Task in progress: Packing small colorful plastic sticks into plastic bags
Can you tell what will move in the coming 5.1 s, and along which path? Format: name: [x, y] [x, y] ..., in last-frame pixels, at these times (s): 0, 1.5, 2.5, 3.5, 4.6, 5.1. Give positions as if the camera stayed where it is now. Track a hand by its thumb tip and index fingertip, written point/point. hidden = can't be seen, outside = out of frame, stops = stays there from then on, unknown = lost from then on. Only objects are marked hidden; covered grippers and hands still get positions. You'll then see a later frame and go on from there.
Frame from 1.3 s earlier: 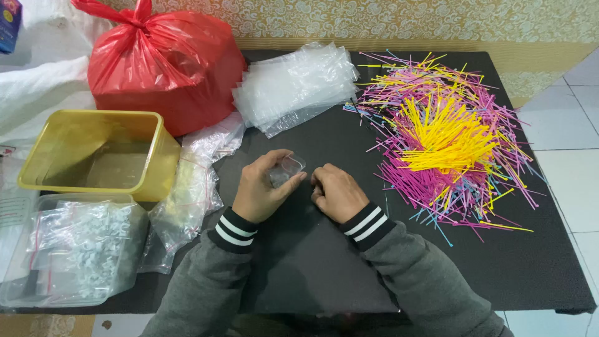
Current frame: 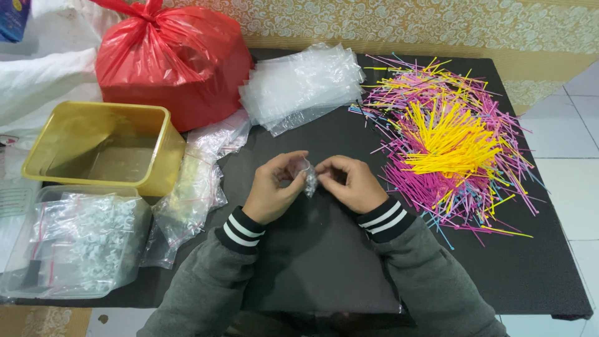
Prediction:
small clear zip bag: [304, 176] [65, 256] hidden hidden hidden hidden
left hand: [306, 173]/[306, 152] [22, 267]/[11, 262] [323, 240]/[322, 225] [399, 182]/[413, 175] [406, 172]/[422, 161] [383, 186]/[380, 184]
right hand: [319, 178]/[316, 171] [103, 250]/[107, 247] [352, 205]/[353, 198] [436, 190]/[452, 187] [472, 196]/[470, 203] [392, 177]/[391, 177]

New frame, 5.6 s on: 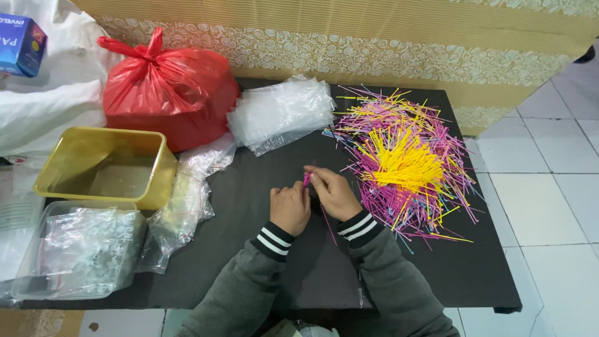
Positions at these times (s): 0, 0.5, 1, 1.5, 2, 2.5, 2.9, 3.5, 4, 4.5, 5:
bunch of magenta plastic sticks: [307, 180] [295, 200] [295, 202] [296, 205] [300, 203] [302, 203] [304, 210] [296, 200] [295, 199] [299, 204] [299, 202]
left hand: [309, 190]/[304, 198] [294, 202]/[280, 201] [289, 210]/[287, 207] [286, 208]/[286, 204] [301, 204]/[291, 198] [304, 206]/[298, 200] [311, 204]/[312, 192] [316, 207]/[321, 212] [314, 204]/[319, 210] [304, 194]/[313, 192] [304, 196]/[311, 195]
right hand: [313, 174]/[304, 169] [328, 216]/[328, 200] [306, 186]/[306, 185] [319, 218]/[305, 203] [310, 210]/[310, 203] [375, 223]/[379, 223] [387, 218]/[389, 218] [354, 190]/[346, 177] [334, 187]/[330, 175] [343, 189]/[344, 187] [305, 216]/[307, 217]

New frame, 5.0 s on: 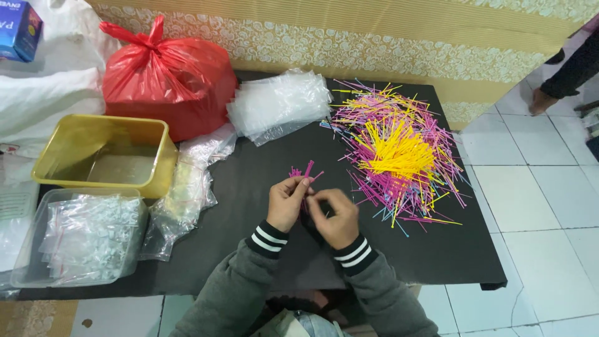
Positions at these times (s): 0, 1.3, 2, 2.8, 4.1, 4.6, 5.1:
bunch of magenta plastic sticks: [301, 185] [306, 189] [308, 192] [310, 195] [310, 190] [312, 193] [314, 197]
left hand: [307, 180]/[313, 178] [320, 197]/[295, 173] [314, 192]/[298, 173] [295, 184]/[297, 175] [325, 208]/[292, 172] [330, 211]/[293, 169] [326, 211]/[312, 168]
right hand: [309, 197]/[312, 197] [343, 228]/[344, 230] [371, 196]/[378, 195] [338, 189]/[334, 185] [320, 191]/[316, 182] [325, 186]/[319, 181] [324, 182]/[321, 181]

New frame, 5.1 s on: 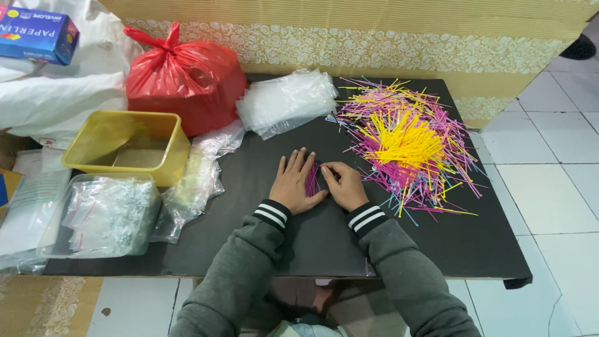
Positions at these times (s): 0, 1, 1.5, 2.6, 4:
bunch of magenta plastic sticks: [313, 180] [304, 170] [304, 170] [304, 170] [310, 164]
long clear plastic bag: hidden hidden [280, 69] [303, 128] [292, 133]
left hand: [327, 196]/[314, 155] [262, 115]/[262, 116] [267, 100]/[279, 107] [287, 120]/[291, 125] [304, 148]/[306, 146]
right hand: [324, 167]/[322, 167] [312, 157]/[315, 165] [315, 151]/[314, 156] [322, 139]/[318, 133] [321, 181]/[323, 182]

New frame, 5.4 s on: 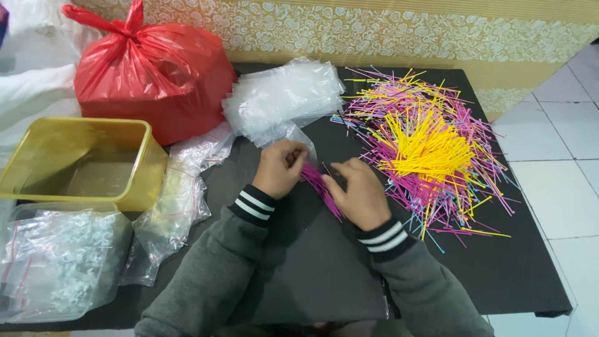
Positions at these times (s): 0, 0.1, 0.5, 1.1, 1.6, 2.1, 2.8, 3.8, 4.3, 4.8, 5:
bunch of magenta plastic sticks: [321, 190] [318, 184] [316, 188] [299, 189] [298, 188] [297, 187] [304, 191] [305, 193] stops
long clear plastic bag: [292, 143] [286, 143] [282, 143] [283, 148] [282, 150] [282, 147] [283, 150] [282, 152] stops
left hand: [304, 153]/[306, 149] [298, 148]/[300, 145] [293, 153]/[298, 149] [294, 168]/[294, 164] [286, 176]/[282, 176] [285, 175]/[282, 172] [292, 178]/[287, 177] [296, 180]/[289, 179] [296, 184]/[286, 181] stops
right hand: [324, 178]/[330, 167] [323, 197]/[337, 180] [317, 205]/[335, 181] [328, 192]/[331, 192] [340, 187]/[342, 189] [331, 187]/[332, 190] [332, 185]/[337, 175] [333, 195]/[338, 199] [329, 180]/[330, 177] [320, 181]/[320, 180] [321, 182]/[322, 181]

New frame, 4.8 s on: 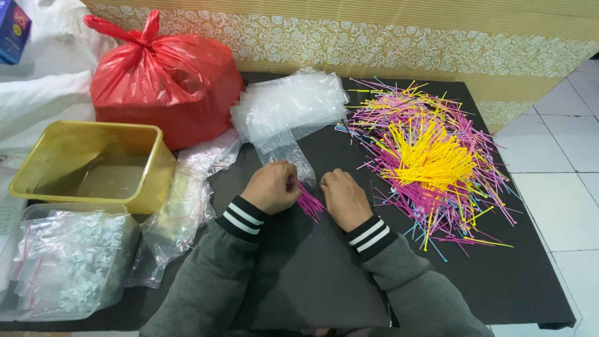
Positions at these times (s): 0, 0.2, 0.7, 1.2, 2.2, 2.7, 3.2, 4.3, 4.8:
bunch of magenta plastic sticks: [309, 202] [308, 201] [305, 200] [308, 202] [290, 178] [297, 190] [295, 195] [290, 203] [284, 199]
long clear plastic bag: [286, 159] [285, 160] [282, 158] [289, 158] [286, 164] [288, 169] [297, 188] [275, 245] [301, 228]
left hand: [300, 190]/[289, 187] [296, 188]/[289, 188] [294, 187]/[289, 186] [303, 188]/[300, 189] [309, 200]/[302, 198] [296, 213]/[291, 209] [278, 184]/[267, 187] [273, 214]/[270, 211] [287, 207]/[271, 191]
right hand: [323, 188]/[323, 186] [324, 189]/[325, 187] [327, 190]/[329, 190] [310, 184]/[309, 180] [315, 202]/[321, 201] [323, 193]/[319, 188] [320, 177]/[324, 182] [300, 223]/[307, 211] [294, 213]/[302, 192]

